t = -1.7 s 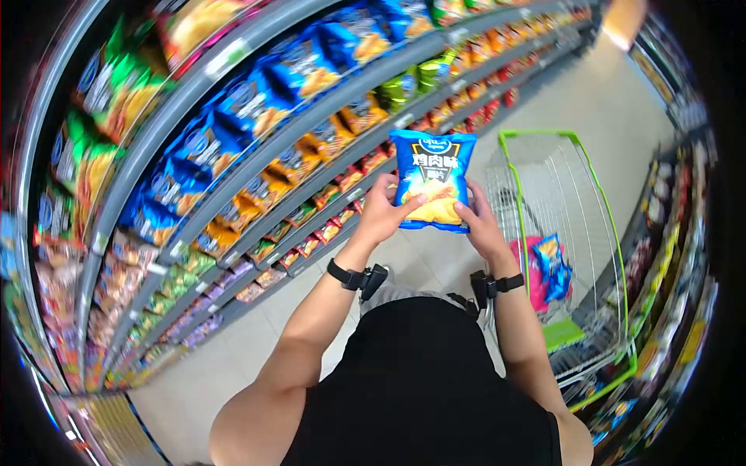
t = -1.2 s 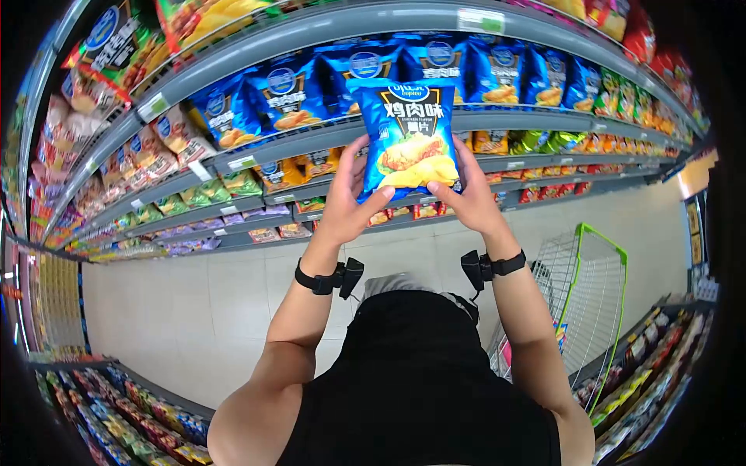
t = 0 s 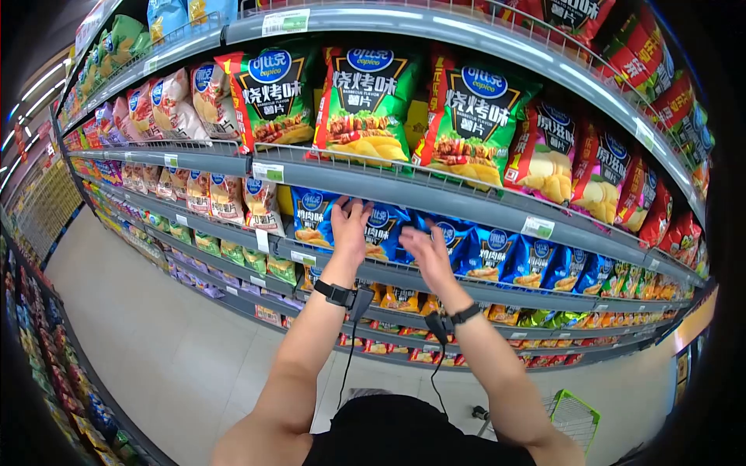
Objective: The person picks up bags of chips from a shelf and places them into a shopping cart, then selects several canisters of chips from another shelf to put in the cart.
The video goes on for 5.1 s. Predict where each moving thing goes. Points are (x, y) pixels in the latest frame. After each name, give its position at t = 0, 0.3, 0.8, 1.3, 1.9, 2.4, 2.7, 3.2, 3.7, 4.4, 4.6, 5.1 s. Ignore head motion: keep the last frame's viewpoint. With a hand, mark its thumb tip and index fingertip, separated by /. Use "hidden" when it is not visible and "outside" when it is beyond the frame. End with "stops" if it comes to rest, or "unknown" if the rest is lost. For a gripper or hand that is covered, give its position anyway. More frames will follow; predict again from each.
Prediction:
blue chicken-flavor chip bag: outside outside outside outside hidden hidden hidden hidden hidden (508, 417) (448, 394) (439, 383)
left hand: (358, 200)/(351, 194) (383, 204)/(375, 199) (483, 329)/(482, 333) (543, 433)/(540, 433) outside outside outside outside outside (484, 425)/(492, 407) (488, 422)/(498, 384) (483, 417)/(486, 389)
right hand: (416, 237)/(423, 220) (430, 294)/(427, 288) (489, 348)/(488, 346) (554, 442)/(551, 442) (576, 432)/(569, 432) (565, 435)/(558, 435) (560, 439)/(553, 438) (562, 437)/(556, 435) (571, 428)/(565, 425) (536, 417)/(530, 410) (486, 409)/(490, 393) (506, 414)/(504, 395)

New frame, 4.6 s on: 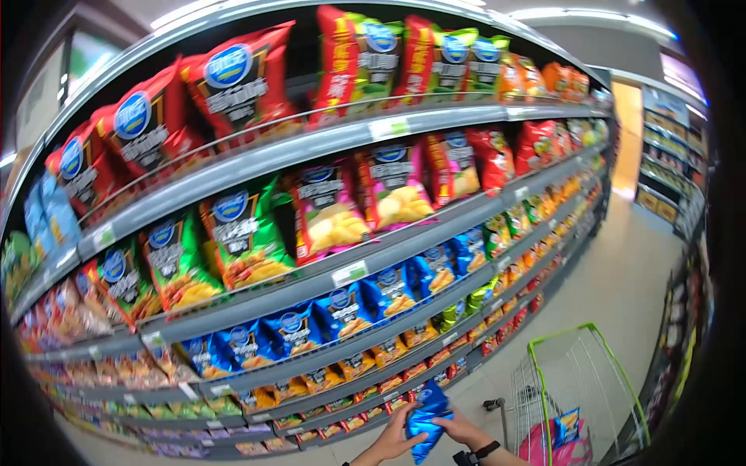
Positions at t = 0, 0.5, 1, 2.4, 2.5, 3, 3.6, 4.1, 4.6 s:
blue chicken-flavor chip bag: (427, 421) (416, 420) (475, 406) (418, 397) (411, 395) (388, 397) (348, 408) (323, 423) (343, 372)
left hand: (428, 434)/(413, 402) (427, 430)/(416, 408) (492, 421)/(475, 398) (426, 443)/(395, 412) (417, 441)/(388, 410) (379, 440)/(356, 410) (336, 446)/(324, 420) (312, 426)/(333, 418) (324, 381)/(312, 368)
right hand: (432, 421)/(428, 407) (450, 415)/(442, 401) (503, 412)/(495, 401) (453, 422)/(447, 386) (448, 423)/(438, 388) (409, 434)/(407, 398) (367, 451)/(359, 412) (340, 445)/(337, 402) (363, 383)/(362, 336)

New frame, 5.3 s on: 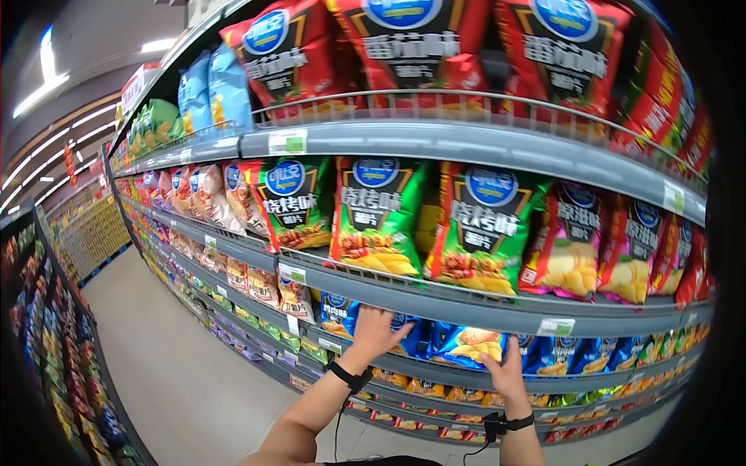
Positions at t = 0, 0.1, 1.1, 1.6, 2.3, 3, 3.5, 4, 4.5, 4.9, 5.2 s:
blue chicken-flavor chip bag: (469, 346) (467, 343) (455, 340) (462, 340) (451, 344) (451, 344) hidden hidden hidden hidden hidden
left hand: (409, 323)/(397, 296) (410, 321)/(406, 297) (410, 308)/(413, 301) (413, 314)/(415, 303) (425, 410)/(432, 389) outside unknown
right hand: (482, 356)/(502, 325) (483, 347)/(498, 324) (491, 319)/(505, 306) (507, 319)/(520, 308) (501, 401)/(498, 406) outside unknown

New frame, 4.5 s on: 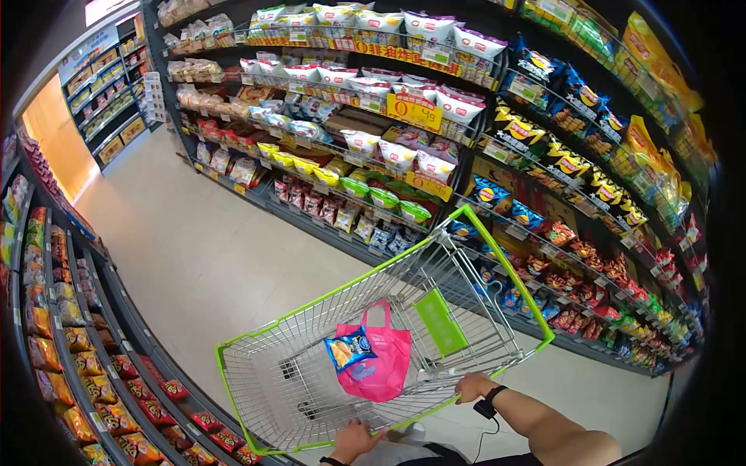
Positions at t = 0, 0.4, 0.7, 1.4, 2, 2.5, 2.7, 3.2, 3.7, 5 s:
wire shopping cart with green trim: (382, 344) (387, 331) (393, 333) (446, 360) (487, 378) (513, 386) (519, 388) (526, 396) (526, 411) (542, 418)
left hand: (385, 430)/(366, 426) (371, 416)/(352, 414) (367, 418)/(345, 415) (404, 439)/(379, 437) (443, 452)/(421, 445) (468, 452)/(454, 439) (473, 447)/(462, 433) (489, 432)/(475, 417) (501, 413)/(484, 401) (539, 390)/(534, 381)
right hand: (458, 404)/(459, 394) (443, 406)/(446, 394) (435, 421)/(439, 407) (460, 446)/(461, 436) (491, 457)/(491, 449) (506, 460)/(505, 452) (507, 463)/(507, 456) outside outside (495, 452)/(485, 458)

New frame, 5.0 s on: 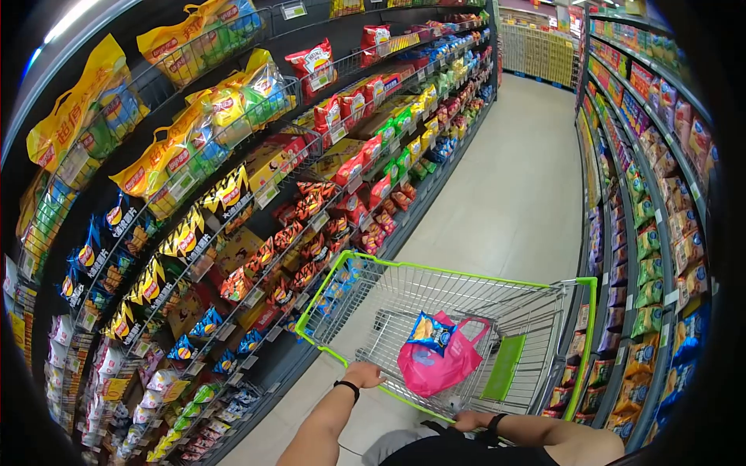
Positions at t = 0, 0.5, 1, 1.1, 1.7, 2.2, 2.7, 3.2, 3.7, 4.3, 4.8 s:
wire shopping cart with green trim: (449, 340) (459, 307) (468, 272) (472, 266) (490, 244) (507, 218) (518, 185) (528, 163) (543, 150) (529, 122) (522, 112)
left hand: (384, 380)/(375, 377) (401, 341)/(391, 339) (414, 315)/(409, 309) (411, 311)/(411, 302) (427, 275)/(426, 270) (448, 235)/(440, 233) (470, 195)/(462, 195) (487, 166)/(480, 168) (497, 148)/(492, 150) (506, 130)/(501, 133) (506, 114)/(502, 117)
right hand: (446, 428)/(455, 428) (459, 393)/(465, 394) (468, 359)/(480, 357) (469, 347)/(486, 345) (480, 313)/(488, 315) (487, 282)/(490, 286) (507, 232)/(511, 237) (521, 196)/(525, 202) (530, 170)/(533, 176) (536, 144)/(540, 150) (534, 133)/(538, 138)

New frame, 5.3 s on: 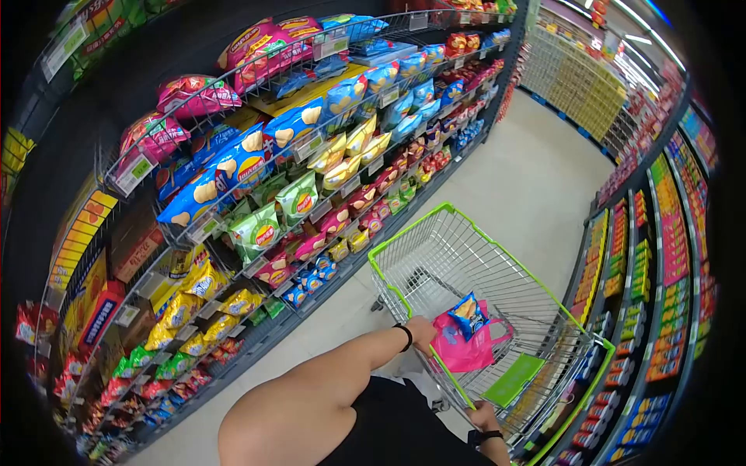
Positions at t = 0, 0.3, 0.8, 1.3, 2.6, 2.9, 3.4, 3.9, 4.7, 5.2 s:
wire shopping cart with green trim: (487, 326) (507, 301) (518, 279) (523, 272) (506, 260) (496, 251) (487, 250) (498, 255) (503, 277) (492, 283)
left hand: (427, 358)/(422, 342) (460, 340)/(451, 325) (488, 323)/(478, 315) (492, 320)/(485, 310) (472, 309)/(461, 298) (457, 300)/(444, 287) (450, 296)/(437, 281) (465, 307)/(450, 293) (463, 320)/(456, 309) (451, 330)/(451, 316)
right hand: (464, 410)/(473, 413) (498, 385)/(505, 384) (538, 351)/(543, 347) (546, 339)/(551, 333) (518, 350)/(523, 343) (506, 340)/(508, 339) (496, 342)/(497, 342) (513, 345)/(516, 344) (522, 350)/(530, 347) (516, 361)/(524, 355)

